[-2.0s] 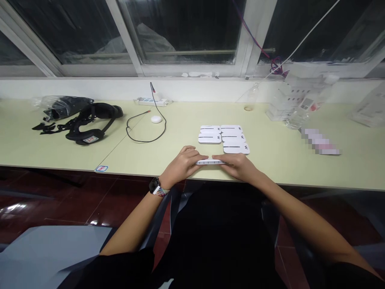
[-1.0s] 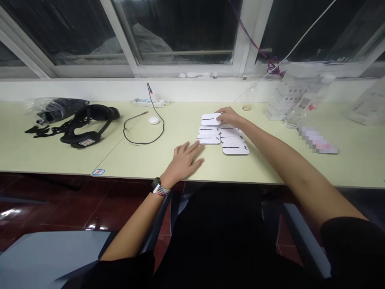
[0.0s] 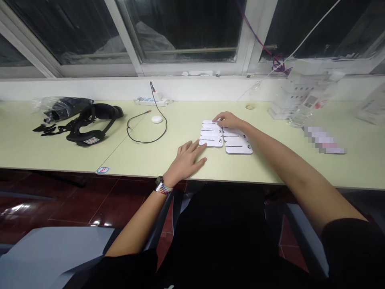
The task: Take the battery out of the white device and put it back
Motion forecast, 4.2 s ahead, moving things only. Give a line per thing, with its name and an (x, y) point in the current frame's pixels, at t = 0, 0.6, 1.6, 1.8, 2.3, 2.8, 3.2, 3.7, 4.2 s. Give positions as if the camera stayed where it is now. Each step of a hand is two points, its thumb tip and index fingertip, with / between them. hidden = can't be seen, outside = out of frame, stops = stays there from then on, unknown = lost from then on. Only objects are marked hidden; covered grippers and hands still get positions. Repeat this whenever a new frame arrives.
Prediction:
white device with black stripe: (211, 142) (213, 145) (213, 148) (213, 147) (209, 161) (208, 161) stops
left hand: (206, 159)/(207, 144) (204, 159)/(209, 149) (204, 159)/(209, 152) (204, 159)/(209, 150) (207, 165)/(210, 157) (205, 158)/(207, 148) (207, 166)/(210, 150) (206, 166)/(211, 144) (206, 167)/(208, 144)
right hand: (218, 125)/(213, 123) (218, 128)/(212, 126) (218, 129)/(213, 127) (220, 123)/(215, 122) (215, 164)/(211, 162) (216, 156)/(210, 153) (218, 158)/(214, 158) (224, 161)/(219, 164) (219, 157)/(218, 166)

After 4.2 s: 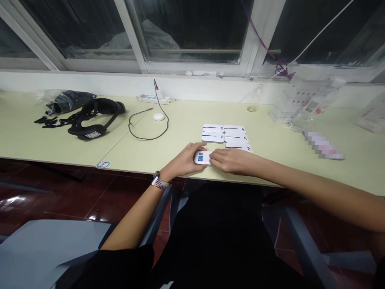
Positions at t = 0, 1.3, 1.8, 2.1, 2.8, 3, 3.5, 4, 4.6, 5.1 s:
white back cover with blue label: (206, 157) (218, 144) (240, 137) (247, 135) (259, 136) (258, 131) (237, 139) stops
left hand: (205, 166)/(209, 144) (205, 166)/(207, 140) (204, 166)/(203, 139) (200, 164)/(200, 140) (200, 162)/(201, 140) (200, 163)/(201, 142) (199, 164)/(202, 142) (199, 164)/(200, 138) (200, 165)/(197, 135) (200, 165)/(196, 134)
right hand: (219, 157)/(217, 166) (228, 141)/(229, 147) (248, 142)/(251, 145) (245, 134)/(245, 134) (260, 142)/(260, 138) (262, 131)/(258, 131) (246, 141)/(238, 144) (208, 154)/(204, 159) (200, 155)/(202, 157) (200, 154)/(203, 157)

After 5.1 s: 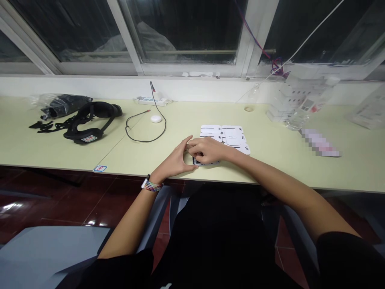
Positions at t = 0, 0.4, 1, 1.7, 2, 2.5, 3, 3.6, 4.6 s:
flat black battery: (199, 157) (200, 157) (203, 157) (219, 153) (227, 157) stops
right hand: (198, 155)/(201, 158) (197, 158)/(200, 159) (198, 156)/(198, 158) (224, 156)/(224, 150) (237, 160)/(238, 154) (237, 160)/(237, 153) (237, 161)/(236, 153) (237, 161)/(235, 153) (237, 160)/(233, 150)

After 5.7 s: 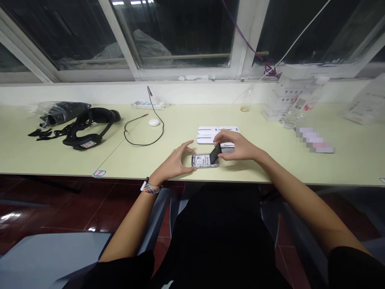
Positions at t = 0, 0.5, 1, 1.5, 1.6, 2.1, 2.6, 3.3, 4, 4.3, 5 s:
white device with black stripe: (205, 161) (205, 162) (203, 162) (206, 162) (206, 162) (206, 161) (205, 161) (205, 161) (204, 158) (205, 158) (211, 123)
white back cover with blue label: (229, 141) (229, 141) (229, 141) (230, 140) (229, 136) (207, 154) (205, 160) (205, 160) (205, 156) (206, 156) hidden
flat black battery: (215, 153) (203, 157) (201, 161) (206, 161) (206, 161) (206, 161) hidden hidden hidden hidden hidden
left hand: (195, 168)/(195, 141) (195, 169)/(195, 142) (196, 169)/(196, 142) (195, 169)/(194, 141) (196, 169)/(194, 140) (196, 169)/(193, 138) (196, 168)/(193, 138) (196, 167)/(201, 157) (195, 160)/(203, 153) (196, 161)/(207, 153) (210, 130)/(215, 122)
right hand: (219, 156)/(215, 146) (199, 164)/(197, 159) (203, 180)/(193, 164) (225, 135)/(233, 124) (223, 137)/(231, 122) (217, 153)/(209, 154) (216, 168)/(203, 163) (214, 167)/(202, 160) (216, 159)/(203, 155) (215, 159)/(203, 154) (226, 135)/(223, 129)

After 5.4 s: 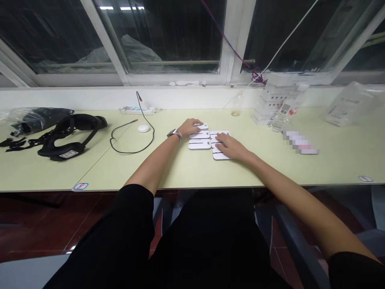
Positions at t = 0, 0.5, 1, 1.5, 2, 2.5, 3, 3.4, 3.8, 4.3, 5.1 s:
white device with black stripe: (199, 127) (200, 128) (200, 133) stops
white device with black stripe: (200, 136) (201, 136) (201, 143) stops
white device with black stripe: (200, 144) (201, 145) (200, 153) stops
left hand: (200, 130)/(204, 125) (206, 132)/(207, 127) (207, 142)/(208, 134) (207, 144)/(208, 136) (205, 140)/(206, 134) (194, 129)/(197, 127) (194, 129)/(198, 129) (193, 130)/(198, 129) (194, 130)/(198, 130) (182, 134)/(184, 132) (182, 135)/(183, 133)
right hand: (216, 144)/(213, 138) (216, 140)/(214, 134) (215, 140)/(213, 136) (215, 140)/(213, 136) (217, 137)/(215, 133) (224, 133)/(221, 127) (224, 134)/(220, 129) (223, 134)/(220, 129) (224, 133)/(221, 129) (237, 133)/(234, 131) (236, 134)/(234, 130)

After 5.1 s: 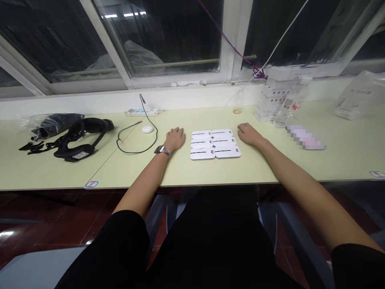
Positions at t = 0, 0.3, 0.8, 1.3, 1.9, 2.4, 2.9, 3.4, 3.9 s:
white device with black stripe: (227, 152) (227, 152) (227, 152) (227, 152) (227, 152) (227, 152) (227, 152) (227, 152) (232, 164)
left hand: (185, 134)/(186, 132) (184, 134)/(186, 132) (184, 133)/(185, 131) (183, 133)/(184, 131) (184, 133)/(185, 131) (184, 133)/(185, 131) (184, 134)/(185, 130) (180, 148)/(179, 148) (200, 167)/(203, 165)
right hand: (238, 131)/(236, 128) (238, 131)/(236, 128) (238, 131)/(236, 129) (238, 130)/(236, 129) (238, 130)/(236, 128) (238, 130)/(237, 129) (238, 131)/(238, 127) (233, 153)/(226, 150) (237, 170)/(232, 162)

